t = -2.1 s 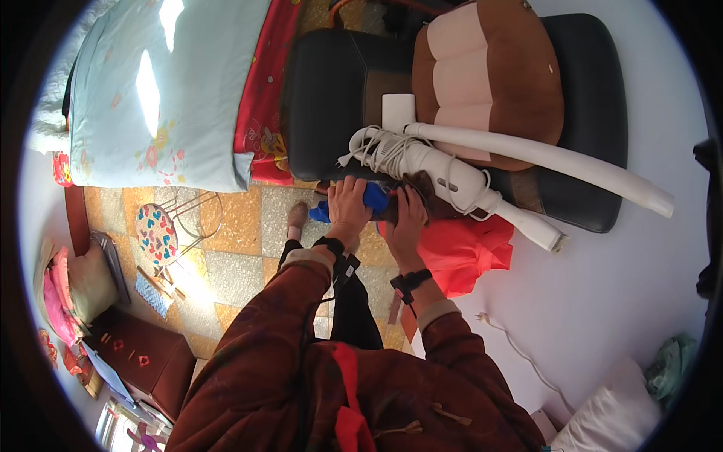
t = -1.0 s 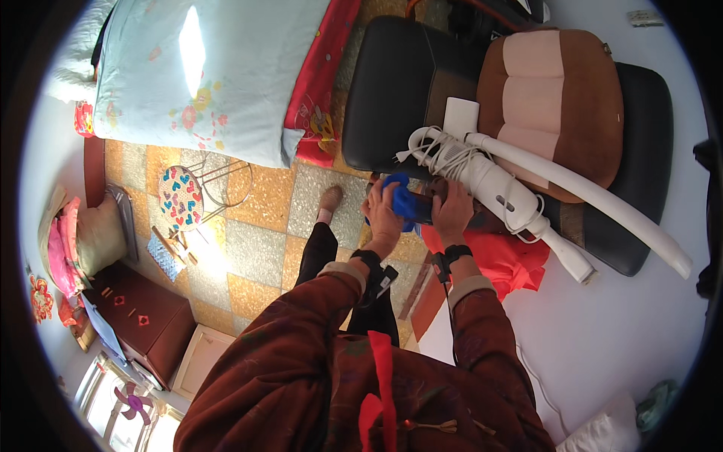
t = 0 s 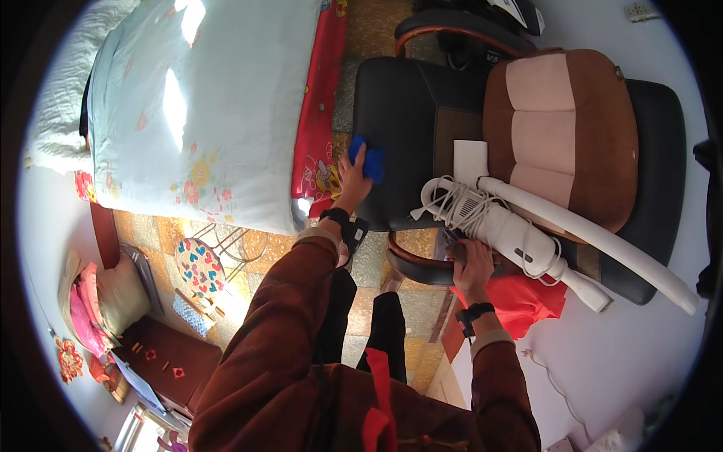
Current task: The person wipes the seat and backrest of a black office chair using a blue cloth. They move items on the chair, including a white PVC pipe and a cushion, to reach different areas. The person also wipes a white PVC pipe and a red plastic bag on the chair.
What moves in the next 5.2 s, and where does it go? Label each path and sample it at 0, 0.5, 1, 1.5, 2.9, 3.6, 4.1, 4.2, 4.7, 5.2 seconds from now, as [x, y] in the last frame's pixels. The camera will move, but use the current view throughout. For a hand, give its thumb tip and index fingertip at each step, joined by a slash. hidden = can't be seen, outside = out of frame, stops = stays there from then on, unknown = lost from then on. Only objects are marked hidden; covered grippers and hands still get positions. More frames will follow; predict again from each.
blue cloth: [366, 159] [369, 157] [390, 80] [380, 153] [372, 139] [365, 198] [373, 151] [379, 132] [393, 58] [445, 80]
brown cloth: [461, 251] [460, 258] [457, 247] [454, 247] [452, 246] [451, 236] [451, 243] [452, 246] [450, 253] [446, 256]
left hand: [365, 179]/[363, 145] [374, 175]/[380, 138] [396, 94]/[401, 59] [382, 165]/[399, 142] [368, 154]/[392, 132] [363, 209]/[375, 182] [373, 166]/[388, 138] [379, 145]/[394, 116] [396, 71]/[402, 44] [445, 91]/[463, 76]
right hand: [456, 257]/[464, 241] [455, 260]/[462, 248] [449, 248]/[457, 239] [446, 250]/[455, 238] [446, 253]/[455, 241] [446, 242]/[454, 234] [444, 250]/[453, 238] [445, 253]/[453, 242] [445, 253]/[453, 246] [442, 255]/[451, 250]

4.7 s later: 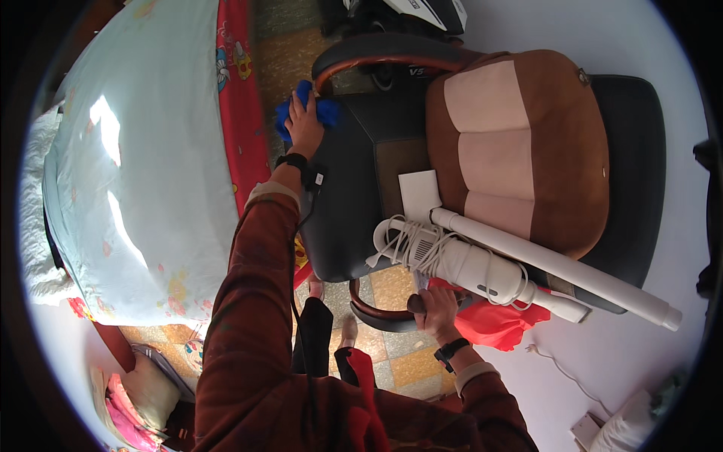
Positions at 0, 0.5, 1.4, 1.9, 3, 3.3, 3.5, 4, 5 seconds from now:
blue cloth: [306, 112] [367, 115] [367, 161] [360, 166] [341, 225] [310, 130] [308, 180] [302, 154] [318, 170]
left hand: [314, 124]/[310, 92] [371, 127]/[385, 103] [368, 170]/[388, 154] [360, 179]/[380, 159] [338, 236]/[361, 220] [317, 149]/[323, 115] [318, 198]/[312, 162] [313, 168]/[301, 132] [321, 185]/[331, 153]

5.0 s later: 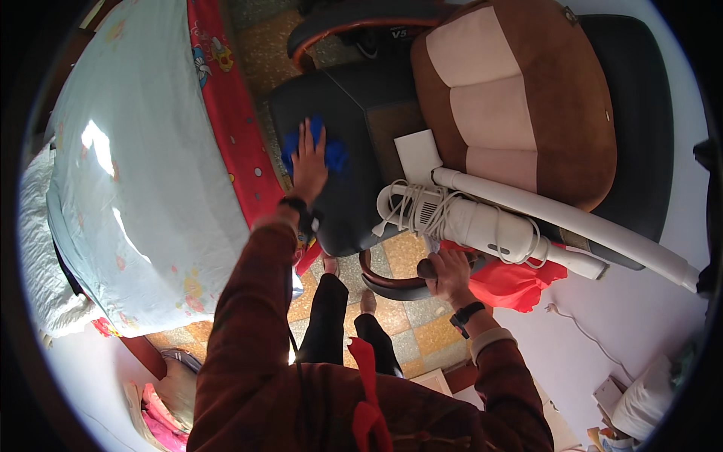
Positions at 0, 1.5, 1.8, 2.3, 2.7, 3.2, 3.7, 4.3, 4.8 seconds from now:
blue cloth: [313, 146] [349, 181] [334, 205] [301, 107] [337, 222] [312, 241] [312, 270] [368, 221] [635, 130]
brown cloth: [429, 268] [429, 269] [430, 268] [430, 267] [425, 264] [411, 250] [643, 273] [653, 187] [656, 191]
left hand: [318, 160]/[323, 126] [347, 193]/[369, 170] [337, 223]/[350, 194] [313, 127]/[310, 90] [337, 236]/[354, 214] [314, 232]/[317, 226] [312, 257]/[316, 248] [375, 214]/[371, 198] [616, 145]/[650, 142]
right hand: [424, 270]/[431, 261] [425, 271]/[432, 262] [426, 270]/[432, 260] [424, 269]/[431, 259] [422, 269]/[427, 257] [409, 259]/[415, 245] [634, 288]/[657, 281] [635, 206]/[647, 186] [638, 202]/[651, 183]

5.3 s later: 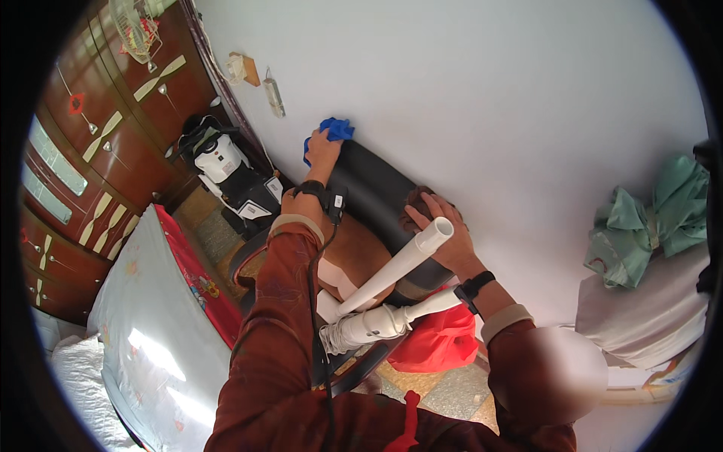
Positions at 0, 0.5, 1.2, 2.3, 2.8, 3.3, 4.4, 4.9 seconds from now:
blue cloth: [330, 134] [383, 201] [331, 129] [346, 142] [381, 191] [334, 192] [358, 161] [356, 159]
brown cloth: [419, 208] [426, 203] [420, 208] [421, 207] [422, 204] [421, 205] [432, 217] [402, 187]
left hand: [343, 140]/[335, 128] [386, 217]/[398, 189] [341, 132]/[333, 125] [363, 147]/[351, 132] [381, 203]/[389, 173] [340, 184]/[330, 178] [368, 176]/[363, 141] unknown
right hand: [420, 229]/[409, 208] [420, 229]/[411, 207] [422, 232]/[411, 207] [420, 230]/[410, 206] [422, 227]/[411, 205] [420, 229]/[411, 206] [414, 231]/[414, 217] [373, 208]/[367, 195]

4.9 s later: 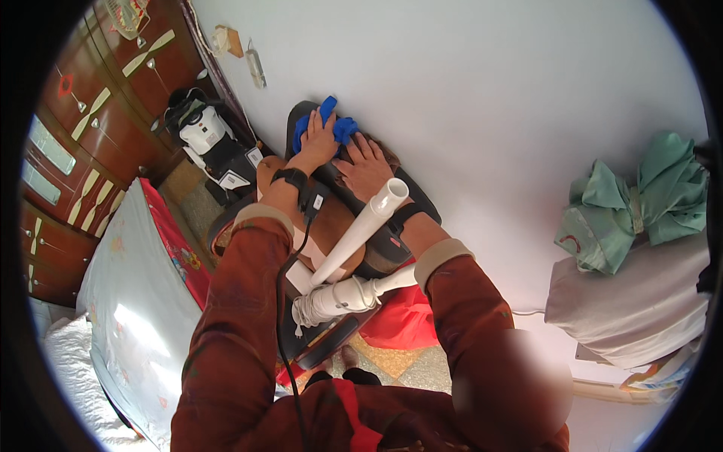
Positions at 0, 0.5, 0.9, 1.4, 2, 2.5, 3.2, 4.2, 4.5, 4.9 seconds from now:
blue cloth: [332, 128] [330, 127] [334, 128] [333, 129] [353, 170] [319, 113] [346, 157] [307, 127] [311, 127] [299, 109]
brown cloth: [374, 156] [405, 236] [361, 200] [433, 215] [410, 188] stops
right hand: [344, 176]/[338, 163] [389, 247]/[377, 228] [358, 205]/[347, 195] [397, 231]/[388, 211] [400, 207]/[390, 178] [400, 209]/[390, 180] [402, 207]/[394, 178] [401, 208]/[392, 180] [399, 209]/[391, 181] [393, 208]/[388, 178]

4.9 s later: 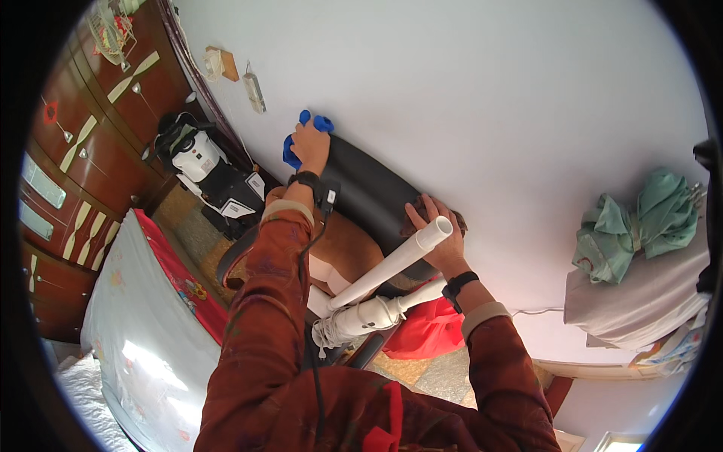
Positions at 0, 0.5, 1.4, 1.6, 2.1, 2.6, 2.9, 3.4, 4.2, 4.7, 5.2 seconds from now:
blue cloth: [306, 136] [349, 160] [345, 159] [344, 161] [349, 201] [351, 178] [347, 165] [613, 176] [562, 198] [577, 209] [567, 207]
brown cloth: [429, 215] [428, 213] [446, 226] [434, 212] [425, 216] [430, 211] [440, 220] [506, 297] [622, 251] [637, 239] [665, 220]
green folded umbrella: [635, 226] [635, 226] [635, 226] [635, 226] [635, 226] [635, 226] [635, 226] [635, 226] [601, 230] [599, 237] [607, 231]
left hand: [323, 128]/[315, 122] [366, 167]/[363, 146] [358, 170]/[360, 144] [359, 171]/[361, 144] [357, 191]/[331, 187] [355, 189]/[363, 156] [354, 173]/[360, 152] [611, 192]/[640, 174] [549, 220]/[590, 192] [584, 229]/[593, 181] [583, 232]/[581, 186]
right hand: [414, 232]/[408, 205] [403, 223]/[400, 195] [416, 243]/[408, 221] [402, 229]/[397, 202] [413, 229]/[400, 199] [404, 227]/[399, 199] [408, 224]/[408, 201] [503, 303]/[511, 277] [601, 260]/[621, 232] [625, 239]/[648, 213] [659, 233]/[678, 209]

